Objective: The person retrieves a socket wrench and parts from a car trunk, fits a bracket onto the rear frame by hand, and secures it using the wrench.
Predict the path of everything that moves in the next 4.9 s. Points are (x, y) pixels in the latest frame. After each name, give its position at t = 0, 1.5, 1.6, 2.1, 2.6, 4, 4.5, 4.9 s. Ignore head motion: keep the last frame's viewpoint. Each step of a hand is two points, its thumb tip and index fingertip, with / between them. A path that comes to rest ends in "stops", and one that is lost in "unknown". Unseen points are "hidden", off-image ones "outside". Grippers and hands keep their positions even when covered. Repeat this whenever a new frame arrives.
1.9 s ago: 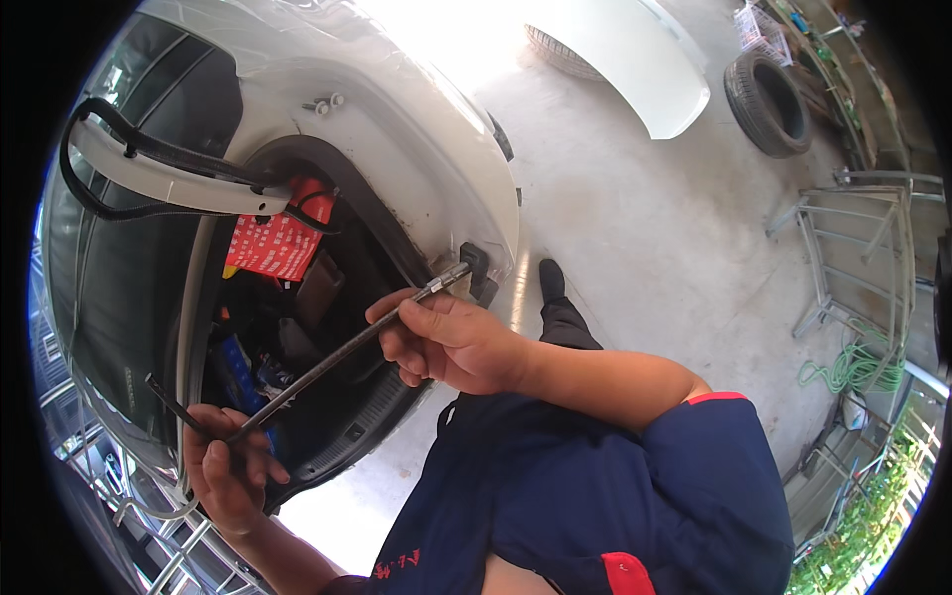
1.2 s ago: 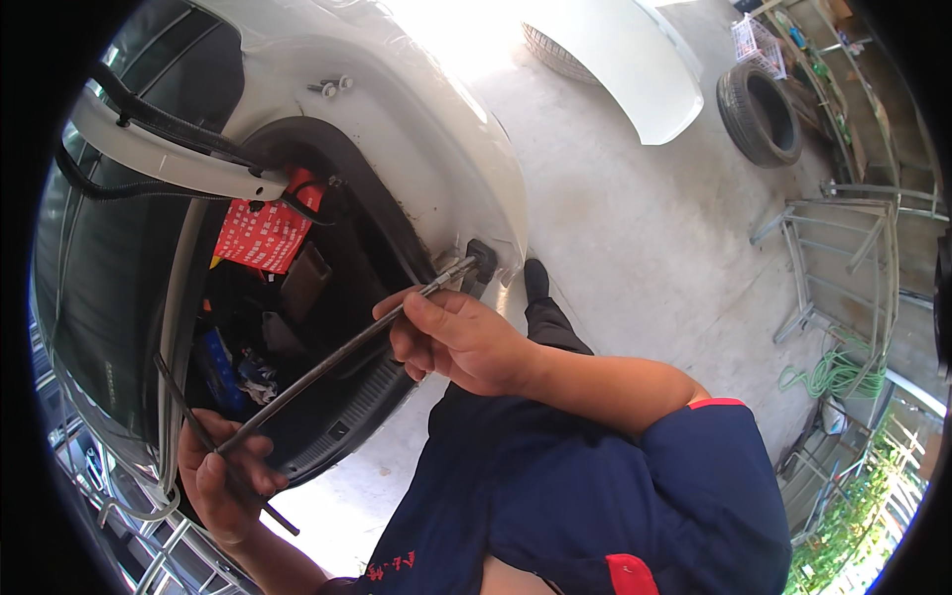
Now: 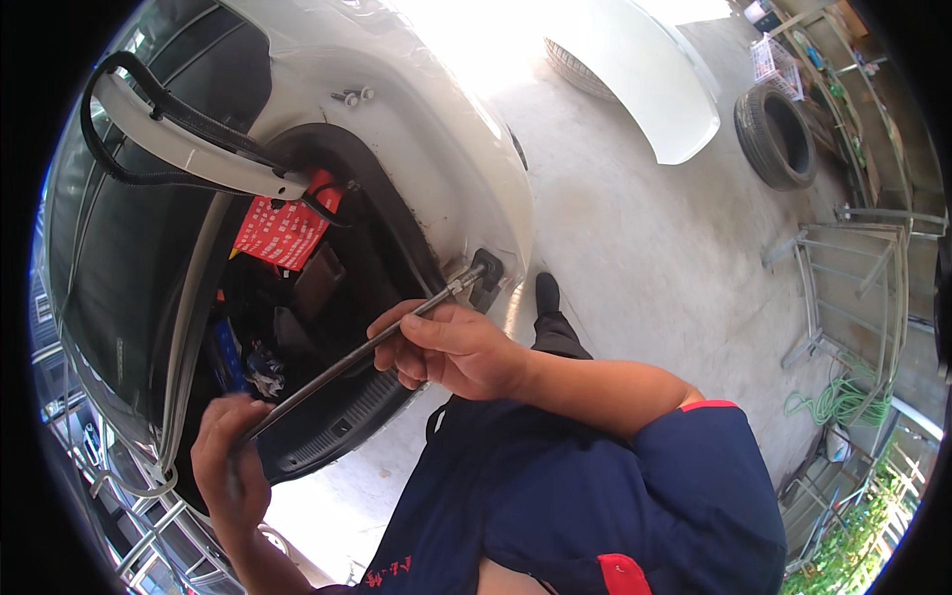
left hand: (261, 430)/(256, 396) (248, 424)/(253, 423) (236, 423)/(221, 417) (250, 461)/(269, 407) (217, 418)/(203, 389) (245, 416)/(248, 399) (268, 439)/(275, 410) (257, 425)/(261, 404)
right hand: (409, 309)/(375, 331) (399, 307)/(366, 319) (400, 307)/(367, 319) (405, 310)/(371, 321) (403, 297)/(378, 318) (422, 282)/(390, 305) (457, 332)/(443, 335) (500, 288)/(492, 254)

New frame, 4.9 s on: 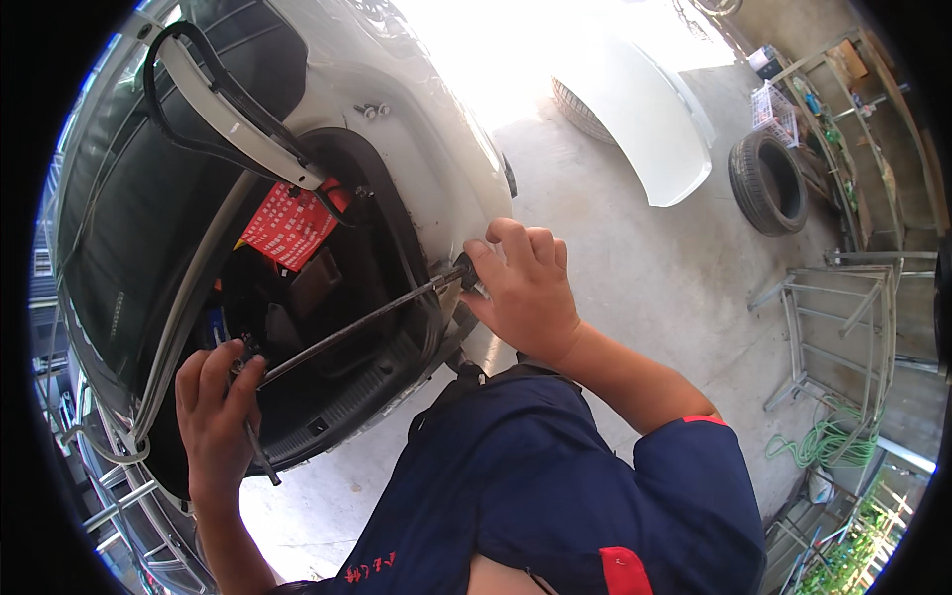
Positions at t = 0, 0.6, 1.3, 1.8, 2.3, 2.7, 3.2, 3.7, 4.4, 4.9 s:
metal T-handle socket wrench: (353, 327) (345, 326) (342, 328) (336, 329) (330, 325) (320, 320) (321, 325) (319, 336) (327, 324) (328, 313)
left hand: (243, 381)/(251, 359) (243, 433)/(209, 337) (231, 380)/(232, 340) (228, 406)/(211, 330) (248, 376)/(245, 360) (236, 384)/(230, 346) (241, 390)/(225, 345) (237, 375)/(240, 352) (243, 376)/(241, 367) (229, 388)/(240, 362)

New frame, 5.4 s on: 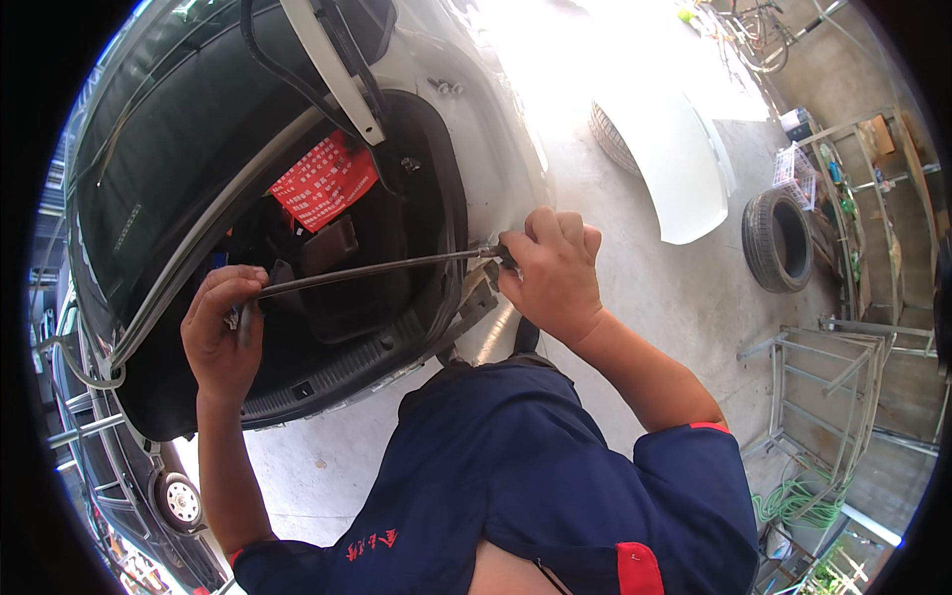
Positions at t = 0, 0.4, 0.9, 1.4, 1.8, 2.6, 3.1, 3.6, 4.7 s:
metal T-handle socket wrench: (372, 269) (376, 263) (370, 265) (374, 268) (378, 273) (385, 268) (354, 290) (349, 300) (382, 286)
left hand: (255, 302)/(257, 293) (260, 307)/(255, 283) (245, 315)/(248, 282) (253, 312)/(263, 272) (269, 300)/(272, 293) (261, 300)/(276, 276) (226, 307)/(205, 247) (233, 287)/(267, 302) (278, 293)/(284, 261)
right hand: (513, 269)/(510, 247) (512, 269)/(511, 249) (511, 270)/(513, 254) (512, 270)/(515, 256) (513, 270)/(515, 256) (474, 264)/(431, 268) (490, 268)/(467, 290) (492, 270)/(469, 300) (495, 268)/(471, 291)

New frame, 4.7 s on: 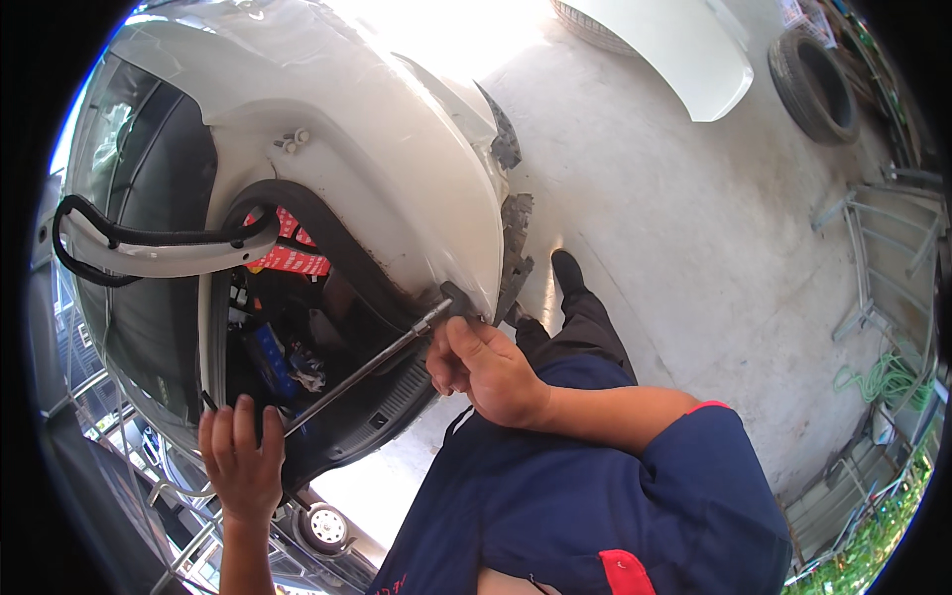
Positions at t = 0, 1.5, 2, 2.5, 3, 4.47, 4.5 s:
left hand: (274, 435)/(262, 410) (276, 451)/(276, 456) (261, 454)/(248, 419) (269, 438)/(277, 433) (265, 437)/(273, 427) stops
right hand: (458, 319)/(442, 354) (463, 314)/(450, 347) (471, 307)/(457, 341) (467, 309)/(456, 343) (467, 310)/(455, 345) (474, 309)/(462, 343) (474, 309)/(462, 343)

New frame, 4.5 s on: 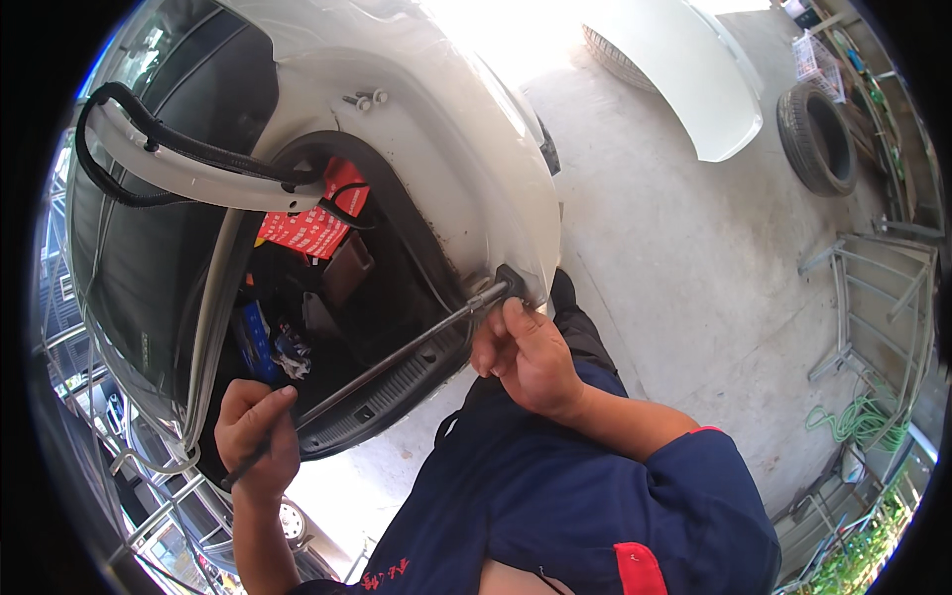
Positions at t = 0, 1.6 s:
metal T-handle socket wrench: (394, 357) (350, 418)
left hand: (276, 403)/(291, 390) (307, 439)/(305, 435)
right hand: (515, 298)/(499, 330) (530, 283)/(511, 315)

